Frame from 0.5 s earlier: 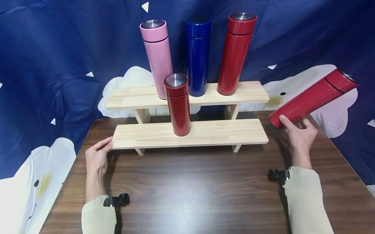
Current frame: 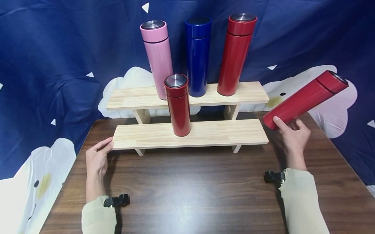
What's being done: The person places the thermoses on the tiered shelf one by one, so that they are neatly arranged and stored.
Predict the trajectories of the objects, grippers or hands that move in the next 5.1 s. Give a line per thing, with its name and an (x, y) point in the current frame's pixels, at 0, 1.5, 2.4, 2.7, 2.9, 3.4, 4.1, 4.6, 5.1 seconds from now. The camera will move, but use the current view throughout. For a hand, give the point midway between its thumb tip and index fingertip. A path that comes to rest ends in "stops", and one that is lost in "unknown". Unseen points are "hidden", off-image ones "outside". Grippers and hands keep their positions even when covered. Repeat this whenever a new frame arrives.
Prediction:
red thermos: (304, 100) (289, 98) (269, 96) (261, 97) (257, 97) (243, 100) (228, 102) (220, 104) (217, 104)
right hand: (284, 115) (270, 115) (253, 115) (248, 115) (245, 115) (234, 117) (224, 119) (220, 119) (218, 119)

